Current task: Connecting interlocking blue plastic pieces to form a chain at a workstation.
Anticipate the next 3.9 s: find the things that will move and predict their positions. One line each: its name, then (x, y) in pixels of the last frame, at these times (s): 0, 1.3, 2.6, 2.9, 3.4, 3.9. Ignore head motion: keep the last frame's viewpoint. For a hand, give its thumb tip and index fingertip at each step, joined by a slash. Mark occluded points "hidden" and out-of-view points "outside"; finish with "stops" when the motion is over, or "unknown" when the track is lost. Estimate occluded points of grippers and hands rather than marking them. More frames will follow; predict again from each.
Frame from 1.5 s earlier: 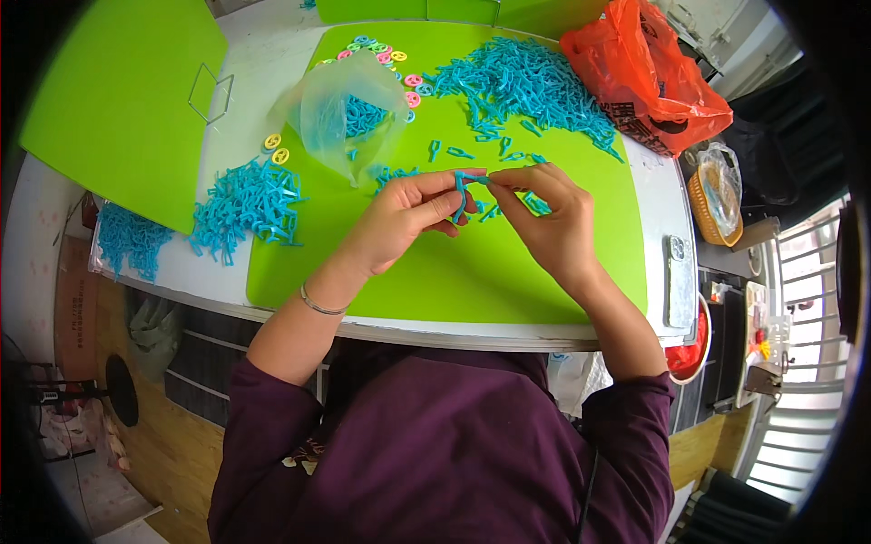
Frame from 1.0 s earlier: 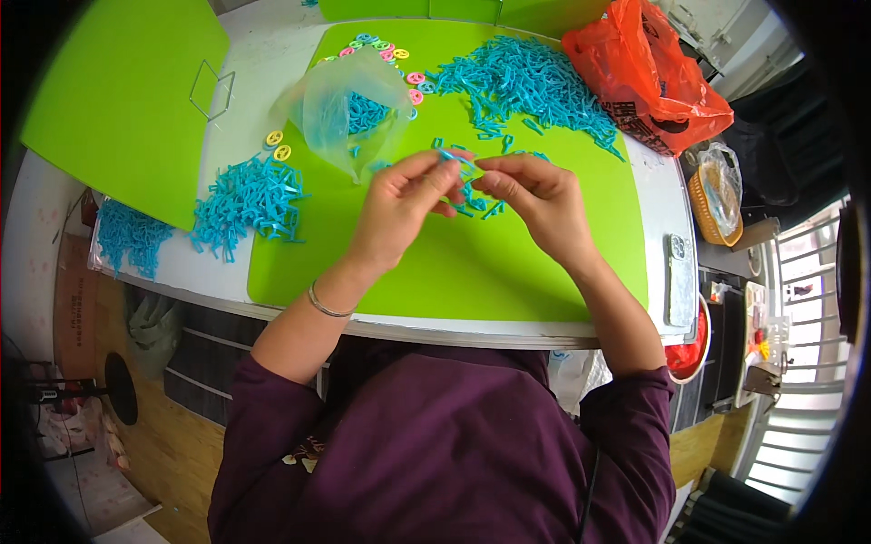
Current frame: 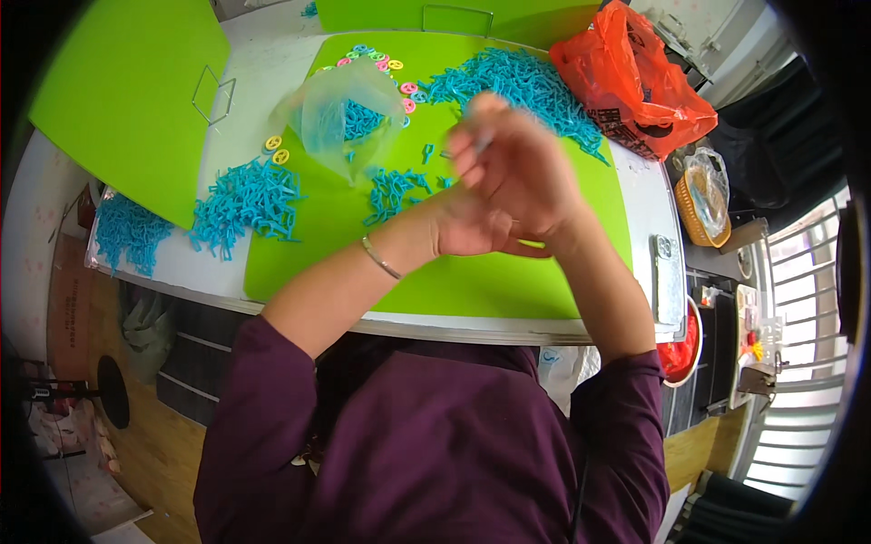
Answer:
blue plastic link assembly: hidden (558, 254) (481, 232) (487, 231) (431, 159) (430, 159)
left hand: (514, 167)/(539, 195) (539, 282)/(550, 281) (473, 223)/(471, 220) (477, 223)/(473, 225) (425, 167)/(434, 165) (417, 162)/(428, 159)
right hand: (502, 117)/(490, 121) (413, 337)/(417, 325) (494, 225)/(493, 220) (498, 215)/(493, 213) (485, 158)/(477, 154) (478, 201)/(481, 198)

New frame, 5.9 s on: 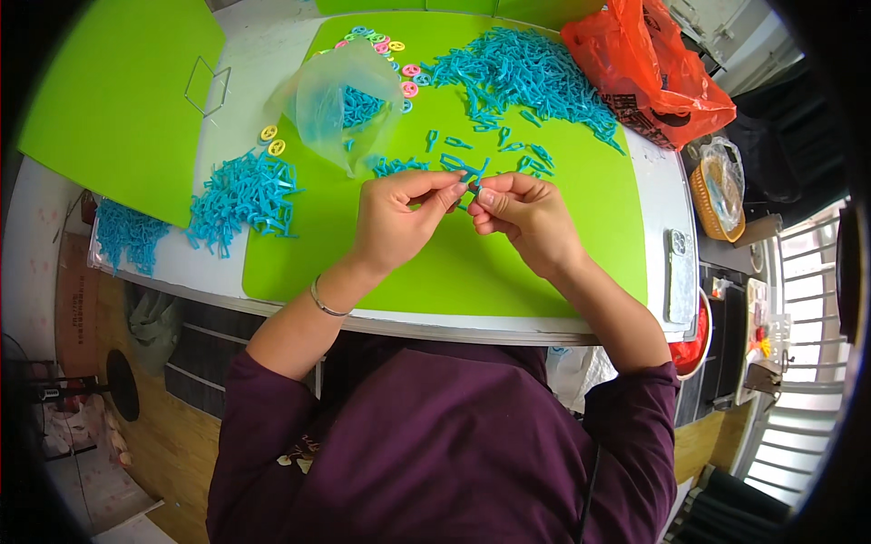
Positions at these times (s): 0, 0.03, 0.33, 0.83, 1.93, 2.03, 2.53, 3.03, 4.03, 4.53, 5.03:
blue plastic link assembly: (467, 177) (469, 177) (470, 165) (311, 142) hidden hidden hidden hidden hidden hidden hidden
blue plastic link assembly: hidden hidden hidden hidden hidden hidden hidden hidden (455, 174) (483, 208) (482, 209)
blue forked plastic piece: hidden hidden hidden hidden hidden hidden hidden hidden (548, 191) (500, 184) (498, 187)
bunch of blue forked pieces: (533, 159) (533, 159) (533, 159) (533, 159) (554, 177) (569, 173) stops
left hand: (457, 188)/(462, 182) (457, 188)/(462, 182) (471, 188)/(474, 175) (324, 159)/(317, 133) (505, 206)/(514, 187) (499, 209)/(507, 191) (455, 189)/(466, 178) (463, 192)/(471, 179) (444, 162)/(457, 164) (477, 204)/(492, 192) (478, 207)/(492, 195)
right hand: (486, 190)/(477, 193) (487, 190)/(478, 193) (487, 181)/(477, 179) (545, 149)/(539, 140) (544, 189)/(533, 166) (556, 183)/(549, 165) (491, 151)/(483, 124) (506, 130)/(511, 119) (536, 188)/(536, 175) (521, 194)/(521, 181) (525, 199)/(517, 189)

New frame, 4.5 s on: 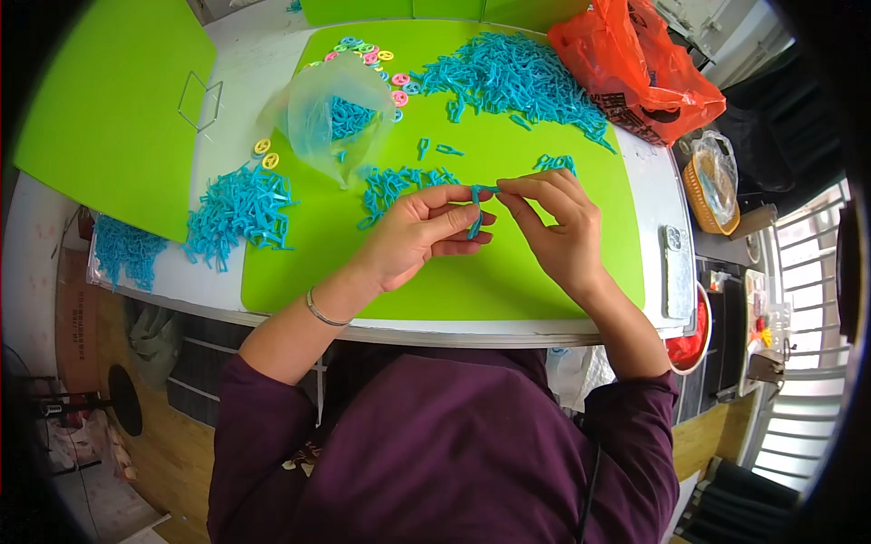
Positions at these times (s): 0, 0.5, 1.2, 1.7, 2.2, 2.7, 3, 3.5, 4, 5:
blue plastic link assembly: (475, 214) (475, 214) (463, 194) (389, 157) (427, 198) (433, 193) (436, 208) (448, 181) (464, 197) (469, 207)
blue forked plastic piece: (491, 189) (490, 192) (471, 190) hidden hidden hidden hidden hidden hidden hidden
small blue plastic pin: hidden hidden hidden hidden (480, 184) (506, 162) (483, 181) (469, 206) (477, 186) (477, 187)
left hand: (469, 210)/(483, 197) (470, 213)/(484, 200) (462, 203)/(473, 191) (407, 157)/(410, 155) (454, 217)/(449, 206) (451, 212)/(444, 169) (447, 223)/(438, 150) (446, 204)/(433, 144) (450, 206)/(456, 198) (451, 201)/(455, 200)
right hand: (513, 198)/(512, 185) (517, 203)/(508, 193) (495, 207)/(485, 190) (454, 173)/(458, 163) (491, 177)/(482, 176) (507, 170)/(499, 156) (489, 187)/(479, 181) (479, 210)/(472, 207) (484, 196)/(475, 191) (481, 194)/(475, 193)

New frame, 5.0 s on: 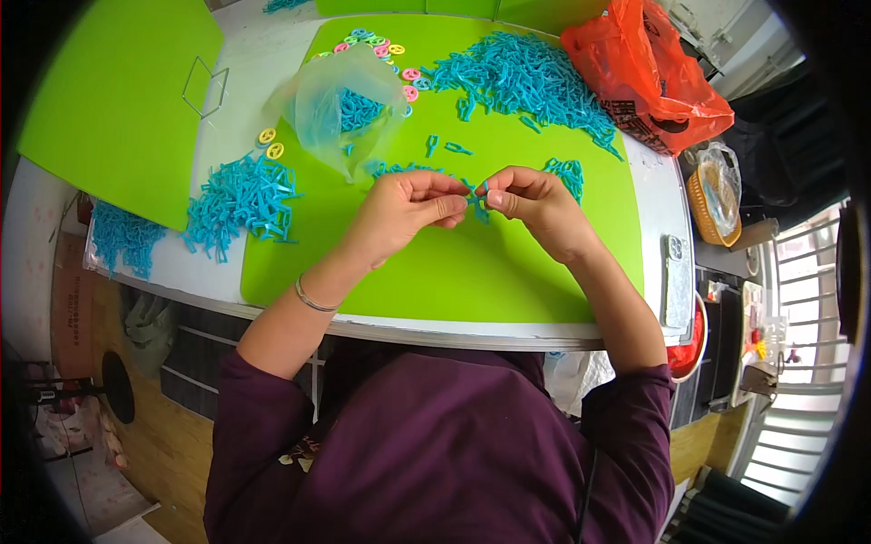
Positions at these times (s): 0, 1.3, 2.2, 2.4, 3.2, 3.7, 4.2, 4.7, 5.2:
blue plastic link assembly: (478, 207) (471, 224) (452, 173) (388, 131) (462, 179) (461, 179) (461, 181) (464, 162) (390, 154)
left hand: (460, 201)/(463, 200) (460, 194)/(454, 216) (443, 165)/(458, 180) (376, 121)/(394, 127) (454, 181)/(469, 185) (452, 178)/(468, 180) (457, 191)/(460, 185) (464, 179)/(474, 162) (394, 177)/(390, 164)
right hand: (490, 195)/(484, 194) (488, 195)/(485, 201) (475, 143)/(461, 152) (456, 171)/(455, 162) (479, 196)/(475, 184) (479, 194)/(482, 192) (471, 207)/(473, 207) (480, 181)/(477, 176) (493, 166)/(479, 154)

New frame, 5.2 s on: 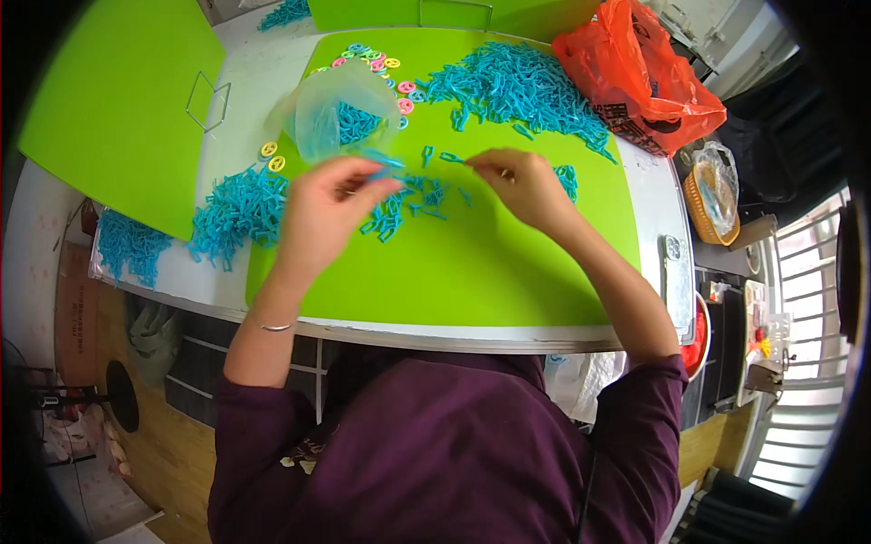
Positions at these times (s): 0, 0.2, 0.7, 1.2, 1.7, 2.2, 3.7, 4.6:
blue plastic link assembly: (384, 166) (260, 173) hidden hidden hidden hidden hidden hidden
blue plastic link assembly: hidden hidden hidden (423, 174) (452, 202) (459, 205) (437, 186) (478, 218)
blue forked plastic piece: (452, 158) (452, 158) (452, 158) (469, 162) (489, 167) (470, 184) hidden hidden
small blue plastic pin: hidden hidden hidden hidden hidden hidden (496, 183) (480, 192)
left hand: (388, 187)/(384, 175) (276, 180)/(263, 176) (400, 187)/(390, 167) (414, 157)/(433, 159) (446, 189)/(466, 188) (453, 196)/(473, 190) (452, 205)/(455, 186) (460, 213)/(444, 151)
right hand: (486, 174)/(472, 163) (486, 131)/(462, 115) (483, 169)/(488, 167) (460, 151)/(460, 135) (503, 167)/(499, 157) (492, 189)/(491, 176) (493, 192)/(495, 192) (488, 190)/(475, 196)

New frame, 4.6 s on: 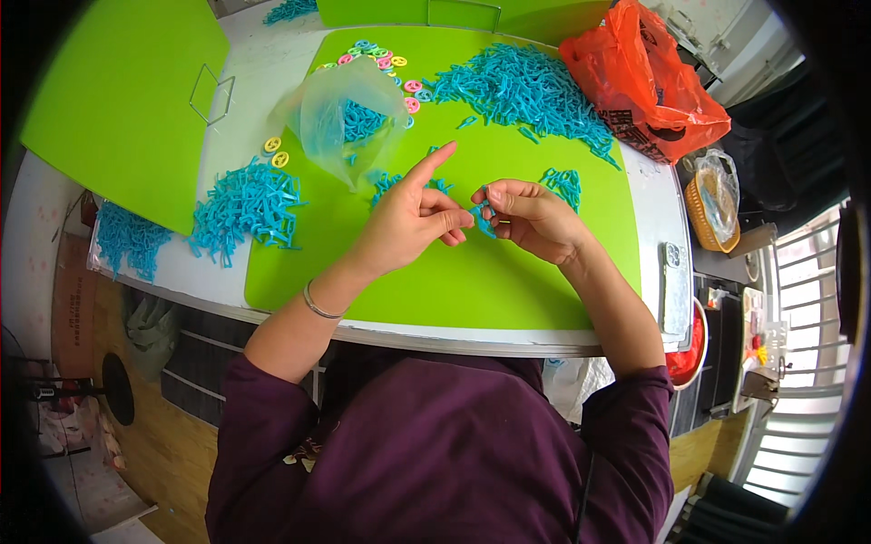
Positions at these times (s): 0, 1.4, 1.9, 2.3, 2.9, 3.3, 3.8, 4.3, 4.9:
blue plastic link assembly: (483, 220) (469, 218) (434, 162) (405, 138) (435, 162) (443, 174) (448, 173) stops
small blue plastic pin: hidden hidden hidden hidden hidden hidden (486, 171) (468, 181) (465, 183)
left hand: (466, 214)/(451, 152) (466, 212)/(456, 218) (420, 158)/(431, 162) (393, 137)/(406, 146) (421, 163)/(433, 163) (437, 175)/(445, 176) (439, 177)/(450, 178) (442, 176)/(453, 177) (447, 183)/(453, 184)
right hand: (495, 192)/(481, 198) (480, 198)/(470, 202) (458, 135)/(445, 138) (454, 188)/(448, 179) (472, 199)/(461, 187) (477, 187)/(472, 178) (491, 165)/(480, 166) (480, 180)/(467, 178) (478, 183)/(467, 184)

